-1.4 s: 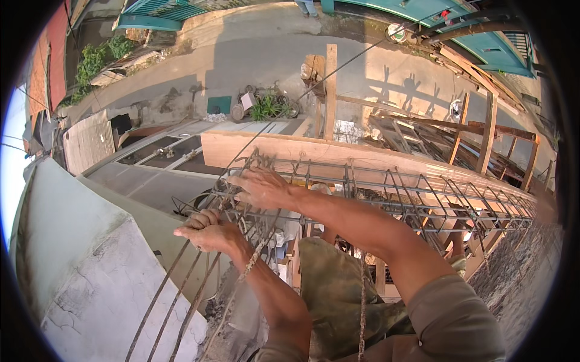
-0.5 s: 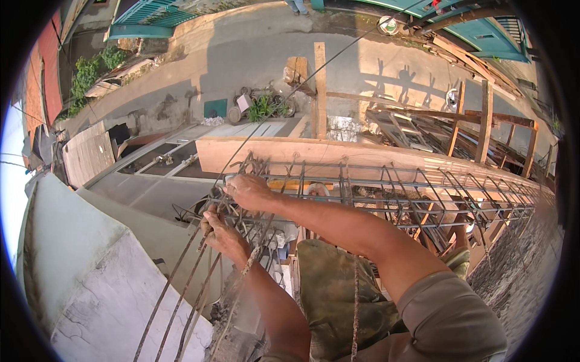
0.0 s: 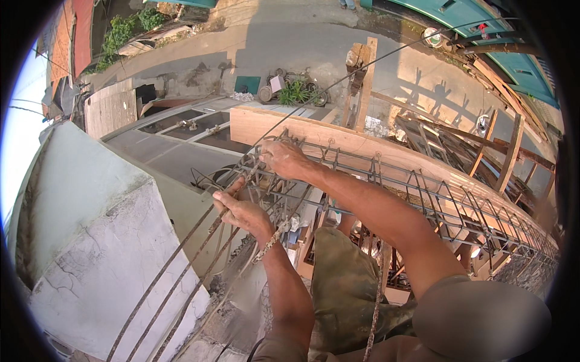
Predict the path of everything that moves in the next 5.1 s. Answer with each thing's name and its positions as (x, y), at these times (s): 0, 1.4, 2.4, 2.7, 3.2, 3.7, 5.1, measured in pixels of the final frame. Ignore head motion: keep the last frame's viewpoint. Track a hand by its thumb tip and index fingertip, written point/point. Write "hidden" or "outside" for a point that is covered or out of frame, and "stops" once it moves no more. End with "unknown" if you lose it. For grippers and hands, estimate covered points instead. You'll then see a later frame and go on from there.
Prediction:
bolt cutters with black grips: hidden hidden hidden (501, 262) (501, 262) (501, 262) (285, 135)
left hand: (211, 194)/(236, 189) (237, 178)/(250, 178) (256, 163)/(256, 168) (246, 158)/(243, 166) (244, 158)/(243, 162) (245, 163)/(243, 164) (259, 163)/(258, 165)
right hand: (261, 157)/(265, 157) (272, 165)/(271, 162) (269, 157)/(269, 153) (410, 214)/(407, 196) (475, 248)/(477, 244) (498, 259)/(497, 257) (305, 142)/(294, 132)

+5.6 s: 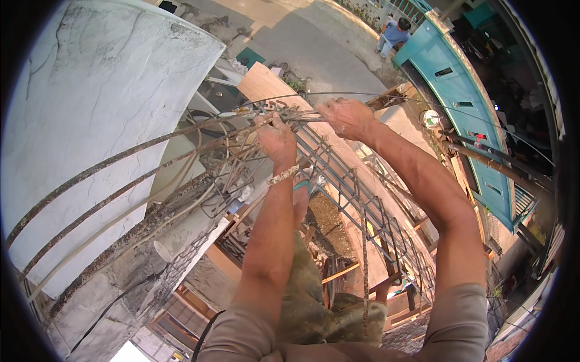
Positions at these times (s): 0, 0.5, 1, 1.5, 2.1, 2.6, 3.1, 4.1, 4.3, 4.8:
bolt cutters with black grips: (306, 115) (307, 120) (322, 128) (322, 130) (326, 121) (322, 125) (328, 125) (325, 123) (323, 121) (324, 128)
left hand: (276, 115)/(272, 117) (276, 115)/(274, 117) (294, 133)/(286, 125) (323, 129)/(322, 117) (323, 122)/(327, 108) (327, 121)/(329, 110) (327, 133)/(331, 121) (321, 135)/(325, 129) (319, 135)/(323, 128) (329, 130)/(331, 117)
right hand: (332, 117)/(327, 114) (327, 132)/(328, 125) (316, 136)/(328, 140) (329, 141)/(326, 133) (339, 137)/(347, 135) (353, 132)/(352, 124) (397, 137)/(399, 136) (361, 134)/(347, 105) (360, 129)/(354, 110) (356, 144)/(363, 147)

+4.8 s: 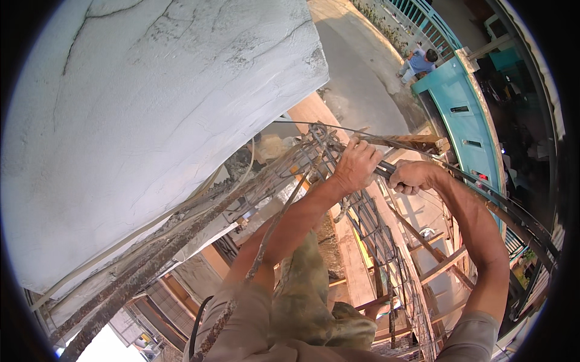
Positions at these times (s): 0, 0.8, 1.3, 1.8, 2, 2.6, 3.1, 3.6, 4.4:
bolt cutters with black grips: (364, 161) (360, 153) (362, 163) (369, 143) (369, 149) (371, 151) (366, 150) (365, 146) (367, 142)
left hand: (371, 166)/(377, 155) (372, 160)/(378, 142) (370, 166)/(374, 159) (375, 153)/(366, 148) (376, 158)/(373, 146) (377, 152)/(377, 141) (377, 154)/(380, 142) (369, 153)/(372, 143) (371, 153)/(368, 146)
right hand: (392, 184)/(397, 189) (397, 160)/(395, 149) (391, 179)/(393, 171) (400, 147)/(394, 133) (402, 164)/(398, 150) (393, 174)/(400, 170) (401, 152)/(398, 146) (398, 162)/(398, 139) (404, 146)/(396, 133)

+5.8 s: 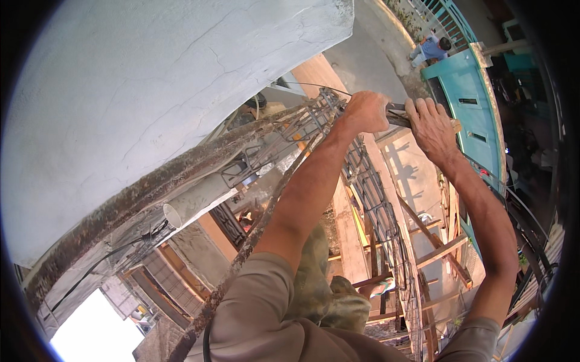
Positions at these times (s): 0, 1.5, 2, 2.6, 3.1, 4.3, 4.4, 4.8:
bolt cutters with black grips: (375, 111) (371, 118) (374, 117) (372, 115) (370, 118) (368, 125) stops
long thin steel rod: (343, 92) (448, 152) (467, 161) (458, 168) (478, 180) (440, 156) (448, 166) (454, 172)
left hand: (380, 120)/(382, 112) (378, 127)/(382, 109) (378, 124)/(382, 111) (374, 124)/(374, 114) (374, 128)/(375, 118) (371, 134)/(375, 120) (373, 132)/(377, 117) (371, 128)/(372, 114)
right hand: (415, 119)/(412, 105) (471, 179)/(471, 181) (487, 187)/(492, 182) (465, 195)/(463, 188) (464, 236)/(489, 220) (468, 181)/(479, 178) (478, 192)/(484, 194) (465, 197)/(474, 192)

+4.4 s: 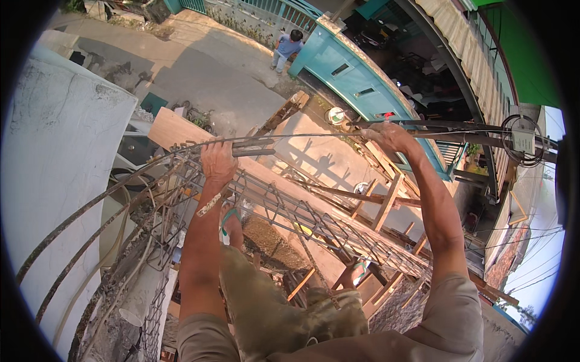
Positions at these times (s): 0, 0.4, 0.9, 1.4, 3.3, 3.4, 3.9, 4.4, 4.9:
long thin steel rod: (317, 135) (325, 136) (323, 138) (332, 136) (313, 140) (313, 141) (295, 137) (316, 148) (244, 125)
right hand: (359, 133)/(370, 131) (349, 147)/(355, 137) (333, 162)/(345, 144) (360, 129)/(365, 129) (320, 159)/(323, 152) (316, 165)/(319, 157) (298, 137)/(299, 142) (291, 165)/(289, 159) (342, 227)/(343, 221)

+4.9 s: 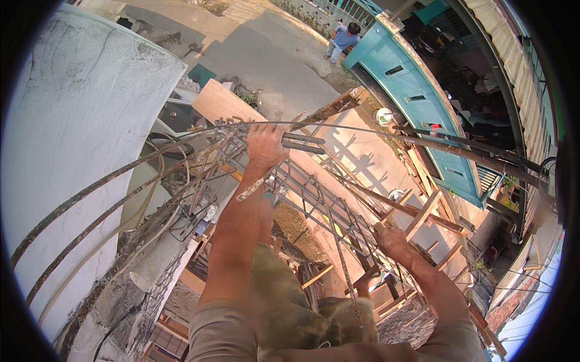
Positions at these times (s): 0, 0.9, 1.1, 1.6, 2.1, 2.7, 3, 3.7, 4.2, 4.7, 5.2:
bolt cutters with black grips: (279, 138) (274, 137) (273, 138) (275, 136) (278, 130) (283, 127) (279, 118) (348, 171) (431, 270) (422, 312) (432, 342)
left hand: (284, 139)/(280, 134) (276, 148)/(276, 142) (274, 154)/(274, 146) (282, 138)/(286, 120) (281, 125)/(279, 119) (284, 130)/(284, 119) (282, 122)/(280, 113) (277, 150)/(282, 136) (260, 326)/(258, 315) unknown
right hand: (377, 235)/(378, 229) (384, 178)/(401, 147) (324, 159)/(319, 128) (308, 142)/(308, 131) (307, 126)/(303, 114) (309, 136)/(310, 128) (307, 113)/(305, 107) (359, 190)/(365, 186) (431, 302)/(431, 291) (417, 330)/(417, 329) (423, 355)/(418, 360)

